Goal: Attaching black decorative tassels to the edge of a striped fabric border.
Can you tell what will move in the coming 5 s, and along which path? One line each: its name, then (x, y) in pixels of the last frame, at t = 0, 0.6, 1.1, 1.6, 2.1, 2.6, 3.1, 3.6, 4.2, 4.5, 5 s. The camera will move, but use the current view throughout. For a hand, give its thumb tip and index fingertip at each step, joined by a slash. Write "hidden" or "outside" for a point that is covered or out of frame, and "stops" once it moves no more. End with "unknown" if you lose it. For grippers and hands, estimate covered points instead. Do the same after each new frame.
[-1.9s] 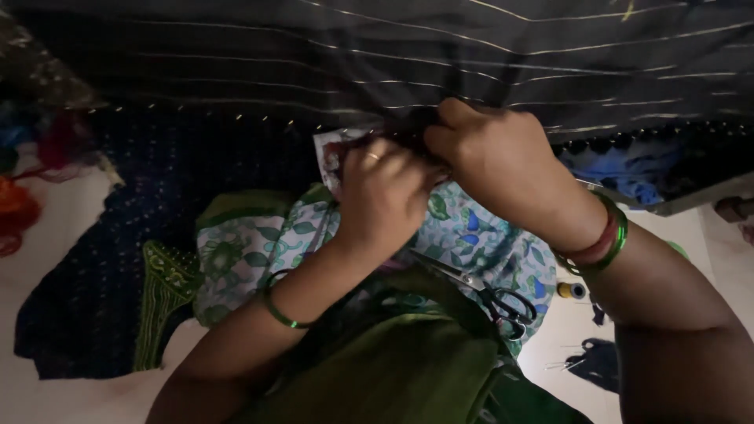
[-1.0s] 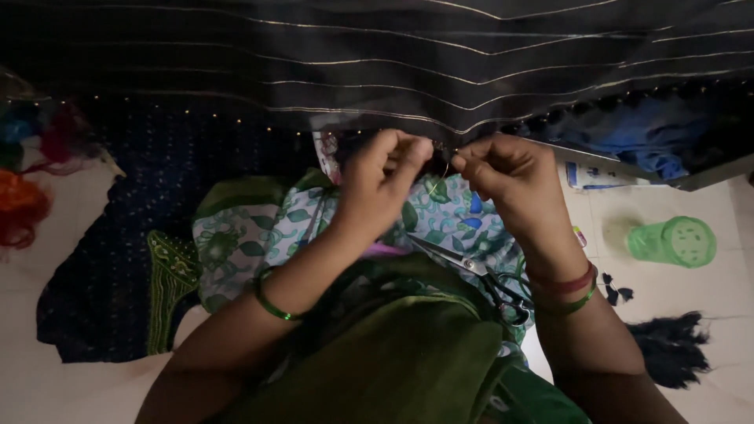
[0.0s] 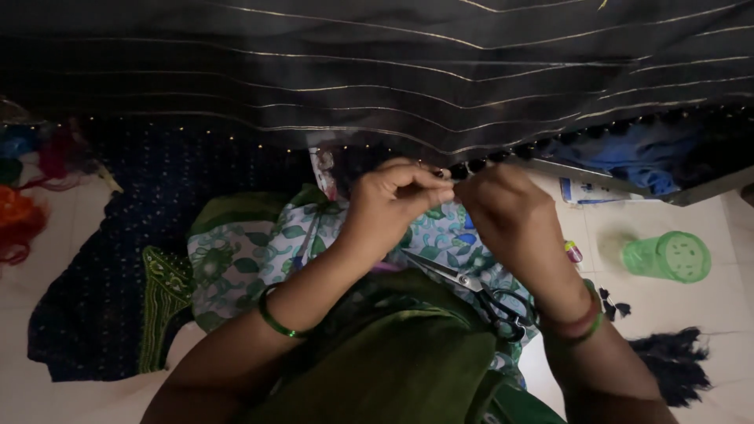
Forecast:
small black tassel: (443, 174) hidden hidden (456, 179) (455, 194) (450, 194) (459, 175) hidden hidden hidden hidden
needle with gold thread: hidden (439, 169) (461, 191) (459, 192) (462, 191) (454, 185) (465, 200) (453, 165) (448, 174) (448, 162) (456, 178)
left hand: (446, 195)/(447, 187) (439, 186)/(439, 182) (446, 191)/(446, 189) (453, 210)/(452, 199) (438, 190)/(456, 171) (439, 169)/(428, 177) (457, 194)/(458, 190) (446, 184)/(448, 182) (443, 186)/(440, 182) (441, 188)/(444, 181) (432, 189)/(426, 184)
right hand: (466, 193)/(464, 182) (458, 191)/(445, 179) (456, 199)/(459, 182) (476, 177)/(484, 174) (473, 200)/(471, 193) (489, 200)/(464, 189) (472, 211)/(469, 197) (466, 184)/(476, 158) (455, 179)/(466, 163) (456, 183)/(456, 173) (457, 185)/(445, 169)

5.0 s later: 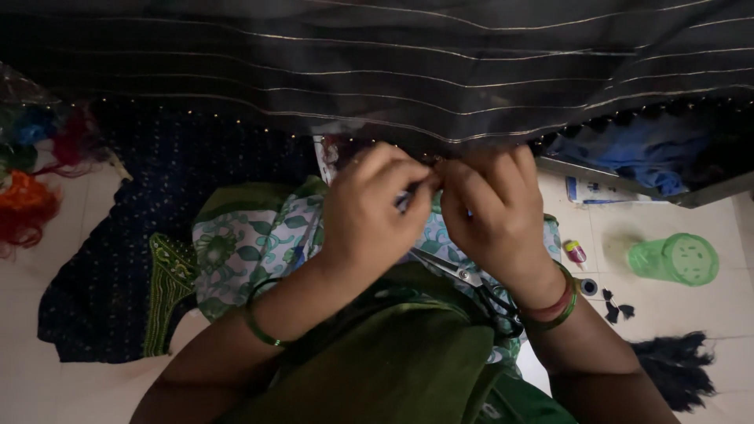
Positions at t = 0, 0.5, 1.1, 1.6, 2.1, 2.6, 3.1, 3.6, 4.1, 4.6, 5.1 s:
black-handled metal scissors: (471, 278) (471, 278) (471, 278) (471, 278) (471, 278) (490, 299) (509, 308) (472, 254) (516, 256) (560, 218) (514, 192)
small black tassel: hidden (466, 175) (472, 186) (444, 190) (432, 155) (432, 155) (423, 136) (412, 152) (423, 138) (425, 139) (414, 145)
needle with gold thread: (454, 169) (463, 185) (475, 184) (447, 181) (429, 168) (429, 149) (420, 134) (403, 151) (410, 130) (419, 133) (416, 147)
left hand: (429, 181)/(423, 176) (456, 191)/(451, 187) (462, 188)/(453, 185) (430, 175)/(420, 178) (424, 186)/(418, 184) (425, 169)/(418, 165) (417, 135)/(409, 141) (392, 156)/(388, 162) (420, 136)/(424, 129) (432, 140)/(438, 139) (421, 154)/(422, 152)
right hand: (455, 176)/(443, 160) (462, 192)/(467, 173) (483, 188)/(488, 185) (481, 186)/(490, 187) (464, 260)/(460, 256) (511, 343)/(525, 311) (530, 341)/(516, 329) (533, 303)/(507, 294) (534, 297)/(532, 278) (580, 270)/(594, 232) (555, 239)/(566, 202)

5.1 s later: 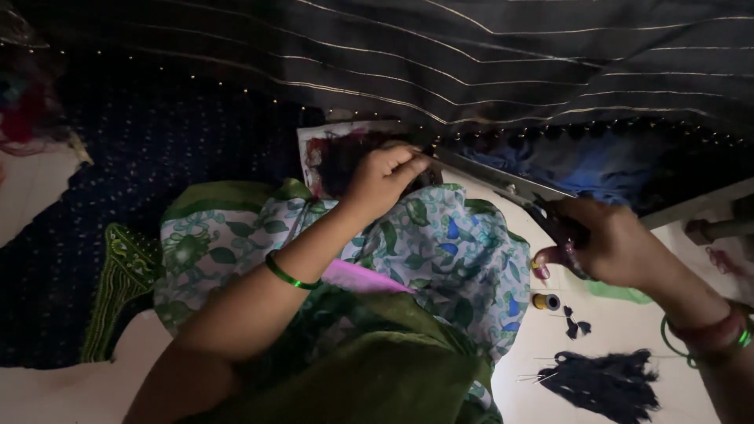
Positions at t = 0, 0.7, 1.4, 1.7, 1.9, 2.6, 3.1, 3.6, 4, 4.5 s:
black-handled metal scissors: (525, 198) (492, 177) (496, 192) (488, 268) (466, 281) (490, 291) (490, 291) (490, 291) (490, 291) (504, 313)
small black tassel: (426, 151) hidden hidden hidden hidden hidden hidden (437, 167) (455, 164) (462, 163)
needle with gold thread: (419, 155) (417, 162) (415, 171) (389, 174) (408, 170) (423, 188) hidden hidden hidden hidden
left hand: (425, 163)/(424, 161) (424, 163)/(428, 162) (414, 172)/(416, 174) (388, 171)/(394, 174) (404, 169)/(412, 172) (386, 165)/(402, 176) (448, 155)/(448, 166) (429, 126)/(450, 151) (441, 149)/(457, 148) (455, 153)/(461, 151)
right hand: (543, 251)/(553, 219) (504, 242)/(531, 205) (510, 248)/(530, 233) (511, 308)/(515, 295) (506, 321)/(485, 299) (424, 200)/(405, 209) (545, 225)/(534, 223) (528, 321)/(528, 325) (490, 307)/(490, 297) (511, 347)/(507, 330)

